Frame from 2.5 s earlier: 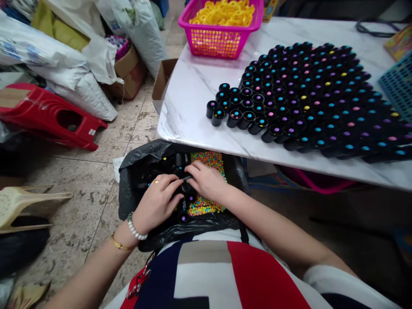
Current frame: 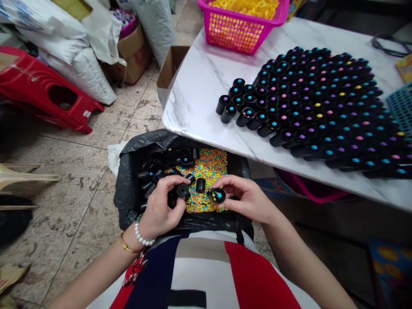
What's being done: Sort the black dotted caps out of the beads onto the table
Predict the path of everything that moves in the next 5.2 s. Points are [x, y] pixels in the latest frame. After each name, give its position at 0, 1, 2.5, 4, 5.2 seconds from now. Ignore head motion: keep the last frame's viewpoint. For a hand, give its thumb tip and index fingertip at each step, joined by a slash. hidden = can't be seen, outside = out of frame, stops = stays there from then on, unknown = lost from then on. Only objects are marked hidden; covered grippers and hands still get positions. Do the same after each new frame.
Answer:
black cap with blue dot: [218, 196] hidden [227, 132] stops
black cap with purple dot: [182, 192] [187, 191] [195, 185] hidden [209, 179]
left hand: [181, 197]/[183, 182] [190, 195]/[194, 181] [196, 193]/[191, 170] [203, 200]/[204, 185] [201, 193]/[200, 176]
right hand: [218, 203]/[213, 189] [212, 178]/[214, 176] [224, 174]/[223, 160] [216, 177]/[216, 175] [213, 185]/[206, 175]

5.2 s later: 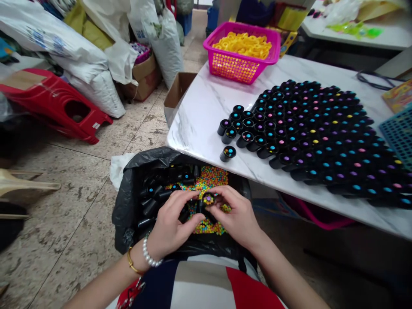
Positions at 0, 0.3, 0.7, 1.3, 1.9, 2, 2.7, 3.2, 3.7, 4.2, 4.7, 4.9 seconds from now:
black cap with purple dot: [209, 200] [208, 201] [207, 203] [205, 206] [207, 193] [205, 198] [208, 143] [212, 141] stops
black cap with purple dot: hidden hidden hidden hidden hidden hidden hidden hidden [210, 216] [204, 219] [218, 214] [222, 219]
left hand: [200, 214]/[201, 196] [198, 209]/[201, 208] [176, 196]/[181, 196] [185, 206]/[190, 204] [186, 208]/[190, 200] [190, 210]/[192, 197] [209, 152]/[211, 140] [210, 147]/[211, 128] [210, 149]/[211, 131] [207, 140]/[207, 127] [202, 141]/[206, 128] [202, 139]/[205, 128]
right hand: [213, 206]/[206, 195] [212, 210]/[206, 201] [202, 217]/[201, 215] [212, 212]/[204, 199] [210, 200]/[206, 189] [209, 203]/[204, 193] [212, 220]/[205, 216] [212, 212]/[208, 211] [214, 221]/[206, 211] [211, 223]/[201, 217] [219, 224]/[215, 210] [224, 228]/[219, 213]

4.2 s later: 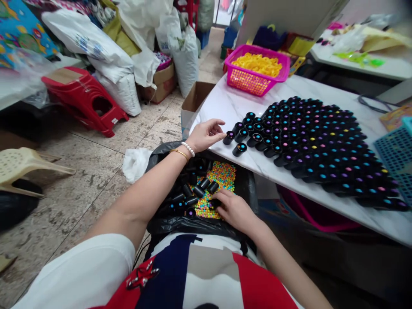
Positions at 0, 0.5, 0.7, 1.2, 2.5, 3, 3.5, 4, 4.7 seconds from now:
black cap with purple dot: [214, 203] [228, 197] [232, 200] [249, 162] hidden hidden hidden hidden hidden
left hand: [225, 136]/[225, 126] [220, 136]/[224, 127] [220, 135]/[223, 126] [230, 151]/[227, 125] unknown
right hand: [220, 207]/[211, 201] [229, 205]/[226, 193] [233, 207]/[230, 195] [246, 169]/[250, 164] [228, 165]/[225, 155] [223, 158]/[218, 140] [218, 138]/[218, 123] [216, 125]/[220, 116] [219, 116]/[225, 107]

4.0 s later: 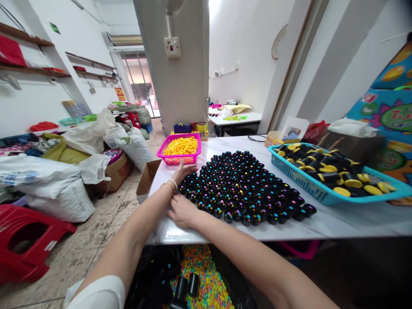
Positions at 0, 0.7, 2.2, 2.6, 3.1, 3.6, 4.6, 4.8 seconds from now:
left hand: [183, 157]/[197, 167] [186, 158]/[200, 164] [168, 177]/[178, 181] outside outside [191, 200]/[195, 189] [190, 197]/[188, 194] [192, 199]/[191, 197]
right hand: [165, 212]/[167, 200] [167, 201]/[170, 188] [162, 205]/[166, 195] [161, 219]/[165, 200] [197, 299]/[182, 288] [212, 305]/[197, 297] outside/[203, 303] outside/[200, 308]

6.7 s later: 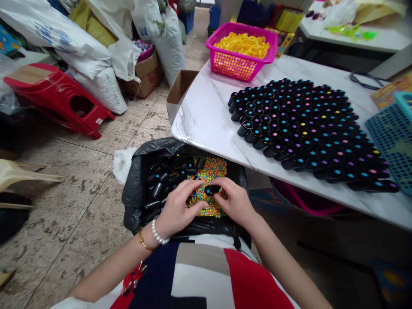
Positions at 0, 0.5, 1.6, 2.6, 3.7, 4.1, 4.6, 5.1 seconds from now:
black cap with blue dot: [211, 190] [205, 189] [223, 123] stops
black cap with purple dot: hidden hidden [210, 183] hidden [206, 195] [222, 172] [223, 175] [221, 171]
left hand: [205, 203]/[207, 184] [207, 194]/[211, 182] [225, 131]/[223, 119] [224, 130]/[221, 125] stops
right hand: [218, 194]/[210, 186] [208, 194]/[208, 179] [212, 188]/[208, 180] [210, 191]/[206, 190] [212, 196]/[204, 191] [225, 179]/[222, 169] [230, 180]/[221, 172] [229, 178]/[222, 170]

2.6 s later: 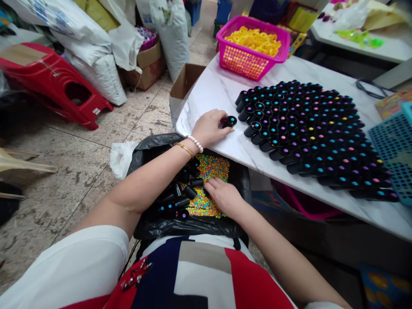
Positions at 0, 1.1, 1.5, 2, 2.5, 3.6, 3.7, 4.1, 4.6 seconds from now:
black cap with purple dot: hidden [209, 195] [228, 173] [230, 176] [228, 172] [235, 173] [234, 174] [229, 175] [236, 138]
right hand: [213, 191]/[208, 190] [215, 196]/[207, 191] [231, 181]/[229, 170] [236, 182]/[228, 173] [235, 179]/[229, 171] [237, 177]/[238, 167] [237, 178]/[237, 168] [227, 180]/[231, 170] [236, 145]/[240, 148]

